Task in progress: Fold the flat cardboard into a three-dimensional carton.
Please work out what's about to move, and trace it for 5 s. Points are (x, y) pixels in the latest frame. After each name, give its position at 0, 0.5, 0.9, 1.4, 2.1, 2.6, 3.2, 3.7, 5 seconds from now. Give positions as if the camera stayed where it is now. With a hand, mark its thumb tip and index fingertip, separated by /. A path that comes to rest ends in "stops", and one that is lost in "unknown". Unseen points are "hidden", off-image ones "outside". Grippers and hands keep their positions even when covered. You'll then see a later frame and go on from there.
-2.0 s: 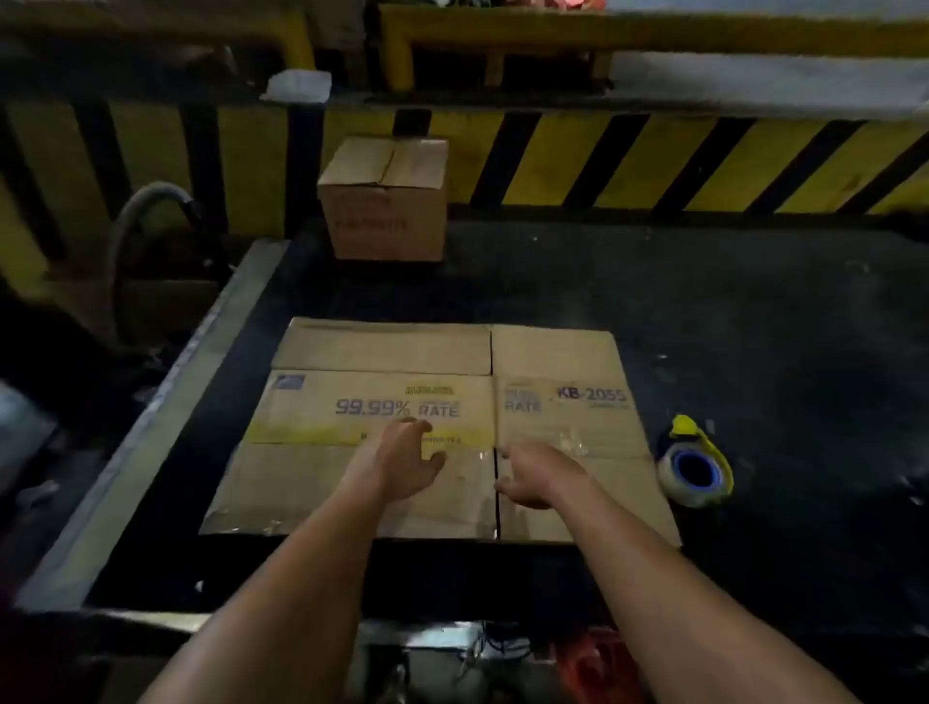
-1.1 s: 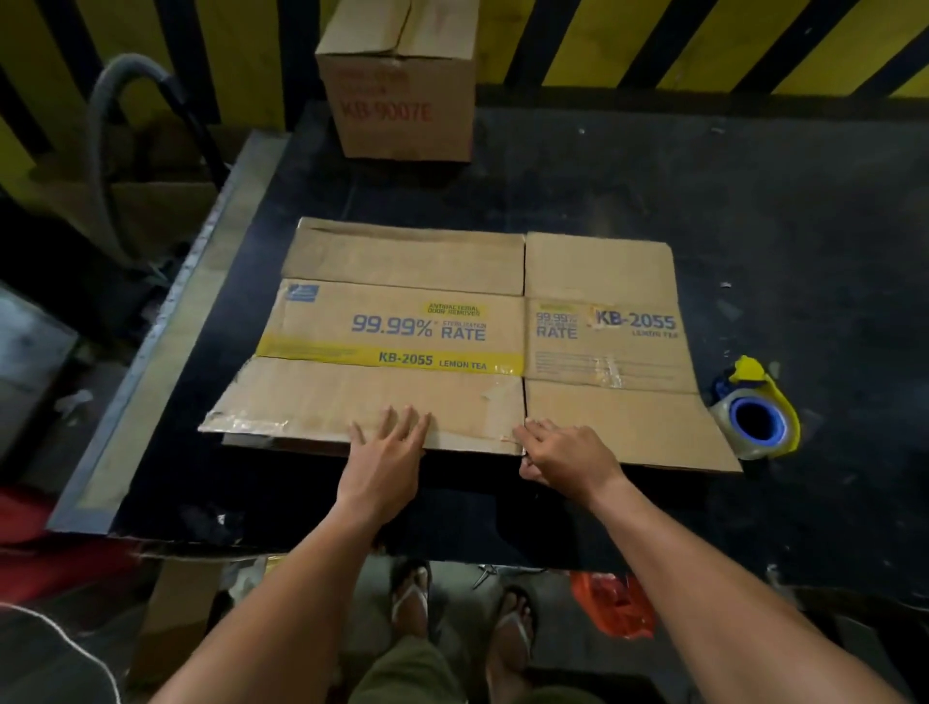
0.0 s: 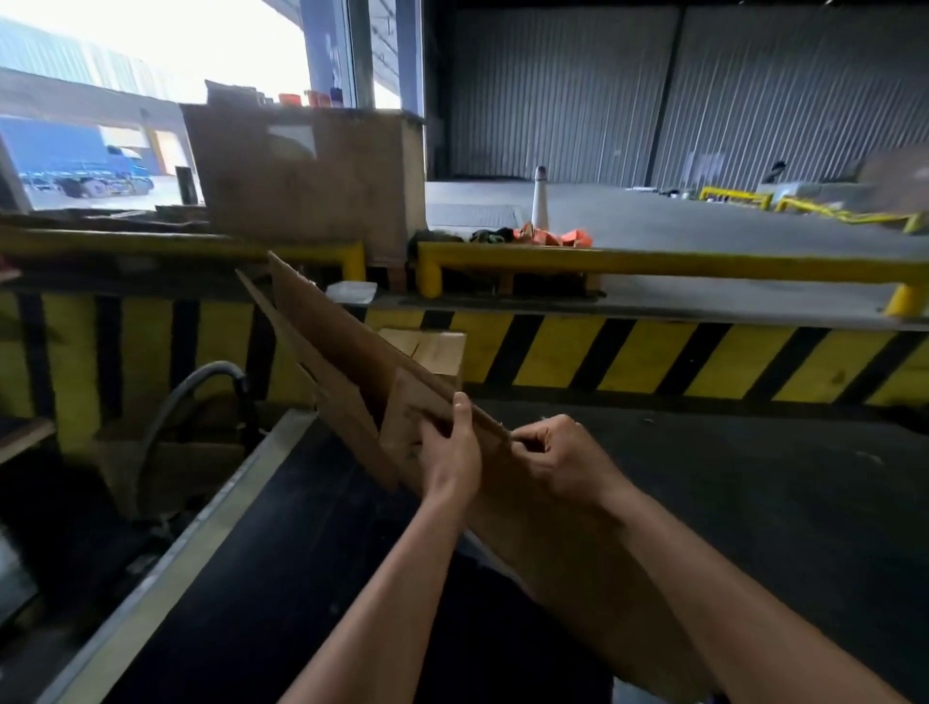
brown KB-2055 cardboard carton: (486, 486) (480, 493) (488, 492) (476, 504) (478, 505) (457, 465) (449, 472) (444, 489) (422, 548)
left hand: (460, 392)/(434, 405) (464, 393)/(436, 400) (459, 394)/(452, 402) (461, 416)/(452, 425) (458, 435)/(466, 411) (420, 380)/(436, 355) (340, 354)/(353, 349) (352, 378)/(351, 360) (340, 498)/(341, 446)
right hand: (507, 442)/(496, 460) (488, 423)/(472, 430) (472, 418)/(465, 420) (487, 443)/(481, 429) (471, 419)/(471, 404) (503, 395)/(478, 374) (575, 447)/(565, 374) (551, 437)/(546, 406) (532, 545)/(529, 481)

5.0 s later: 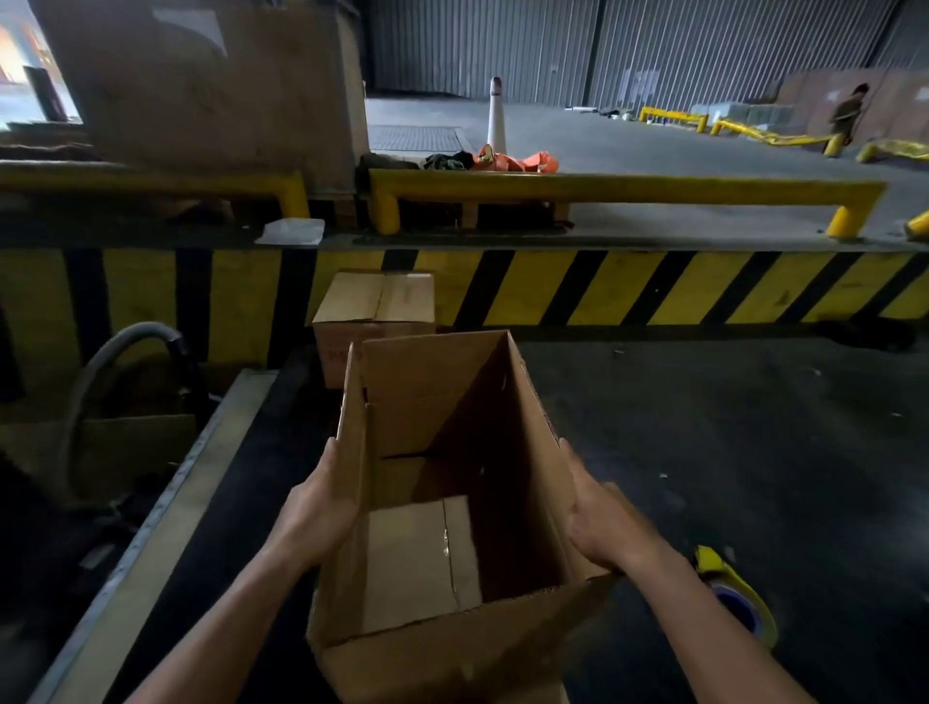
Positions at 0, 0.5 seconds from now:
right hand: (569, 508)/(557, 441) (569, 496)/(565, 423)

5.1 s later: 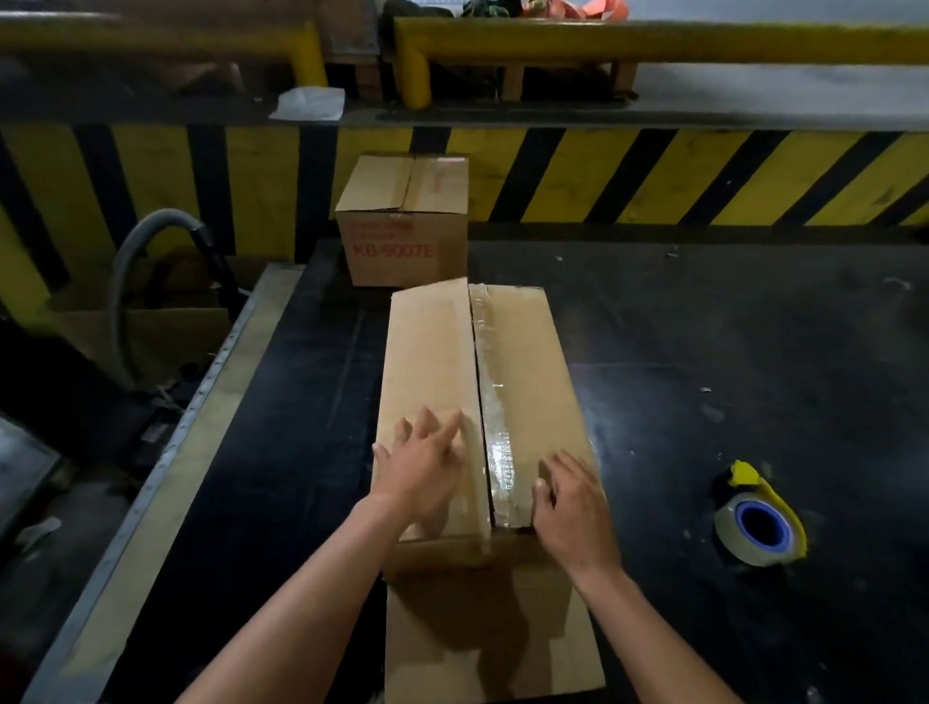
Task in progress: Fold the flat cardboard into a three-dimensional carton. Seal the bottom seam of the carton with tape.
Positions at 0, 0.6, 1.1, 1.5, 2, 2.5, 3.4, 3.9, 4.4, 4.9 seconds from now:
brown KB-2055 cardboard carton: (482, 428) (494, 419) (502, 426) (484, 407) (465, 428) (480, 457) (456, 459) (477, 455) (452, 462) (472, 470)
yellow and blue tape dispenser: (761, 520) (761, 520) (761, 520) (761, 520) (761, 520) (761, 520) (755, 509) (751, 517) (730, 430) (481, 401)
left hand: (458, 446)/(460, 404) (474, 353)/(463, 322) (483, 303)/(454, 286) (415, 298)/(370, 280) (350, 378)/(301, 379) (375, 429)/(330, 410) (648, 452)/(622, 407) (647, 452)/(621, 406) (608, 435)/(589, 401) (400, 442)/(387, 413)
right hand: (540, 476)/(542, 451) (490, 481)/(549, 447) (515, 484)/(606, 487) (580, 438)/(640, 414) (602, 400)/(611, 372) (618, 417)/(629, 394) (748, 520)/(794, 502) (772, 522)/(795, 521) (758, 432)/(756, 393) (467, 396)/(483, 354)

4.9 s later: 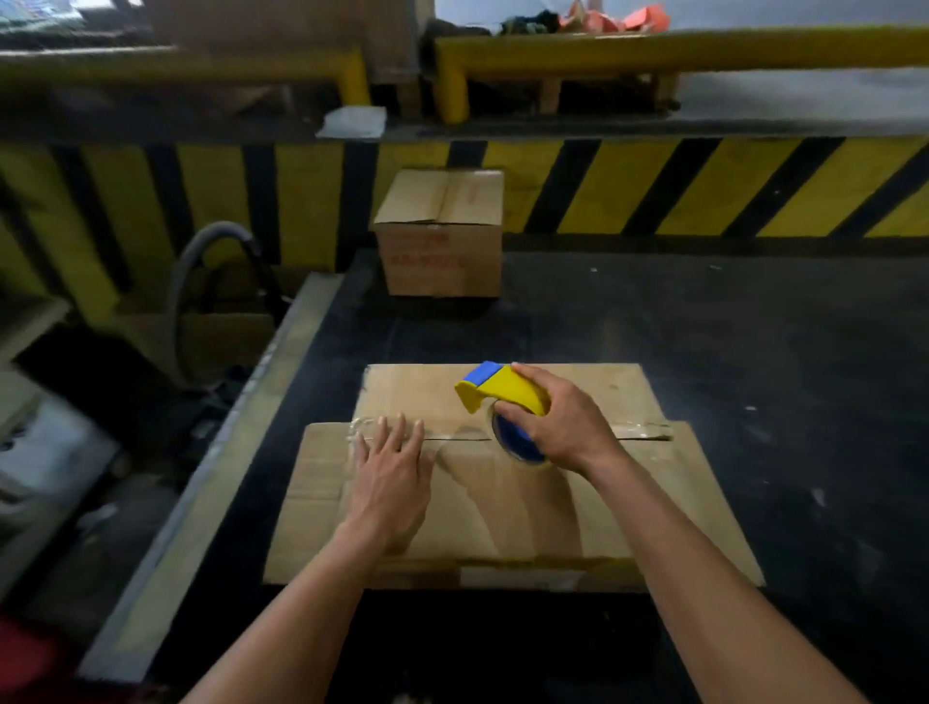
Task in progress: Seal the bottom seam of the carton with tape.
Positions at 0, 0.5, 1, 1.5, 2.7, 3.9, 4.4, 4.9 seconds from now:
brown KB-2055 cardboard carton: (501, 479) (515, 467) stops
yellow and blue tape dispenser: (511, 409) (405, 412) (396, 406) (388, 391) (392, 396) (406, 406) (402, 411) (407, 414)
left hand: (430, 446)/(418, 418) (345, 447)/(355, 424) (345, 390)/(362, 392) (343, 391)/(358, 385) (356, 410)/(364, 395) (350, 402)/(350, 414) (347, 413)/(350, 421) (352, 419)/(353, 423)
right hand: (497, 403)/(514, 362) (390, 416)/(401, 366) (385, 419)/(389, 367) (383, 401)/(386, 351) (391, 403)/(389, 354) (400, 416)/(400, 375) (395, 421)/(394, 381) (398, 426)/(396, 386)

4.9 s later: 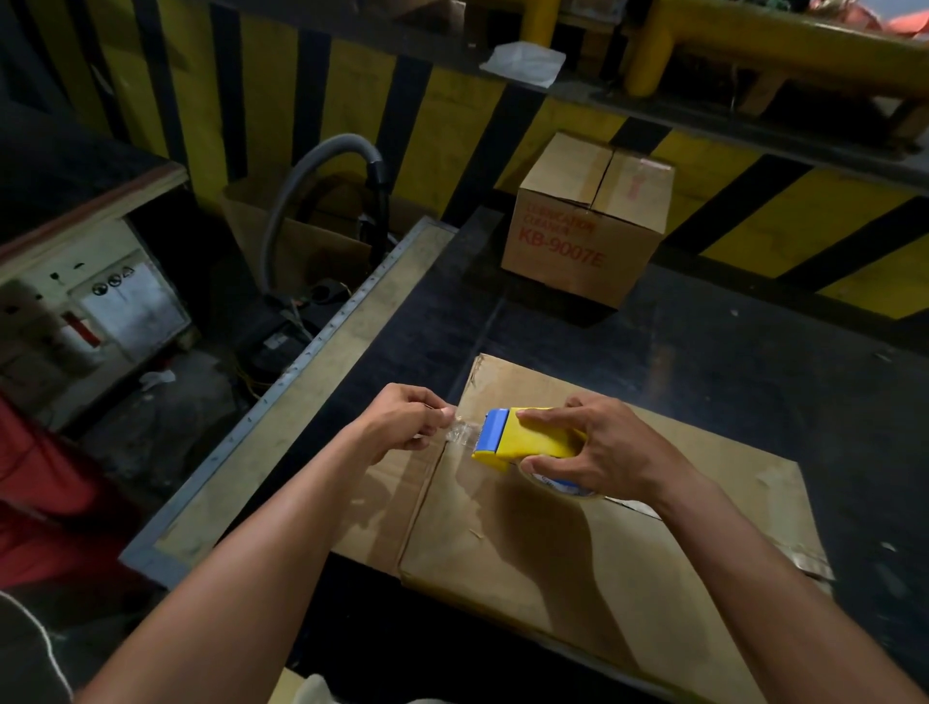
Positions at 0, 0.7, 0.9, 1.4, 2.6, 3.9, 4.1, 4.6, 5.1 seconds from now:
yellow and blue tape dispenser: (531, 443) (530, 447) (531, 447) (530, 449) (558, 450) (595, 471) (626, 475) (631, 487) (631, 488)
left hand: (453, 413)/(453, 417) (446, 417)/(454, 423) (450, 418)/(454, 427) (455, 415)/(452, 421) (463, 417)/(462, 427) (507, 456)/(502, 411) (506, 456)/(500, 410) (511, 458)/(503, 409) (556, 483)/(541, 431)
right hand: (526, 460)/(525, 403) (523, 461)/(518, 405) (522, 460)/(517, 406) (519, 459)/(516, 407) (551, 464)/(539, 409) (594, 486)/(576, 427) (624, 494)/(600, 435) (627, 501)/(604, 445) (626, 501)/(603, 442)

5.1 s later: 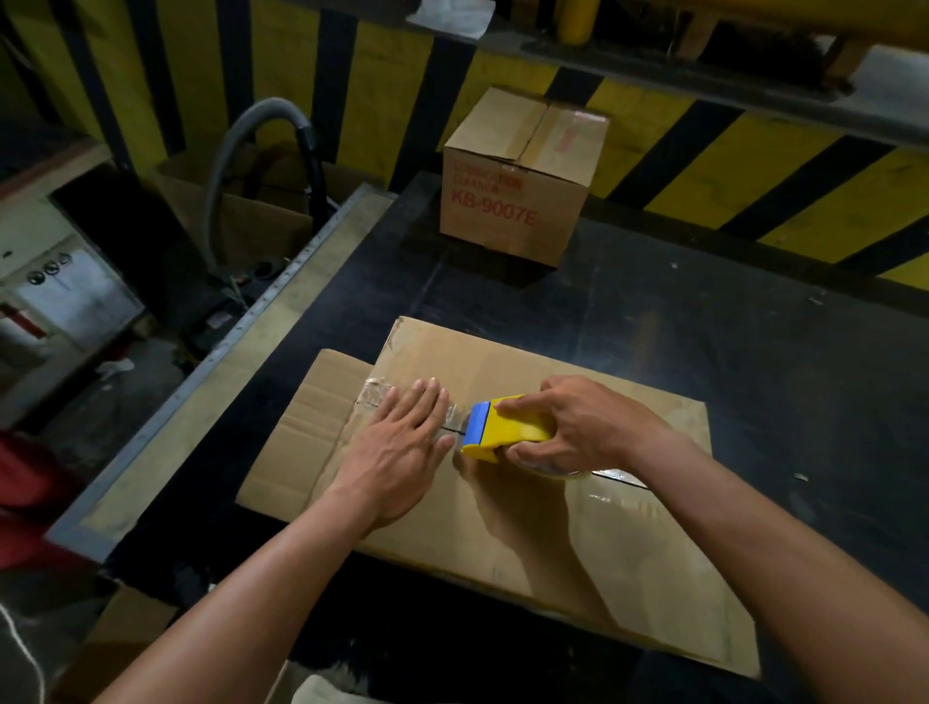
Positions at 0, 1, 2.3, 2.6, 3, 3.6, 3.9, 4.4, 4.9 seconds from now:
brown KB-2055 cardboard carton: (515, 476) (527, 473) (542, 479) (546, 479) (549, 483) (555, 484) (560, 485) (567, 484) (577, 488)
yellow and blue tape dispenser: (517, 431) (575, 447) (635, 470) (650, 473) (713, 486) (699, 490) (756, 500) (751, 510) (780, 519)
left hand: (451, 432)/(445, 385) (500, 456)/(489, 407) (564, 485)/(551, 429) (566, 484)/(550, 428) (562, 481)/(553, 428) (624, 508)/(608, 451) (619, 504)/(603, 447) (670, 520)/(652, 462) (668, 519)/(652, 462)
right hand: (508, 443)/(495, 390) (567, 460)/(550, 404) (628, 479)/(605, 420) (652, 487)/(624, 425) (713, 500)/(677, 437) (692, 496)/(663, 438) (759, 512)/(722, 450) (753, 520)/(718, 458) (787, 535)/(748, 471)

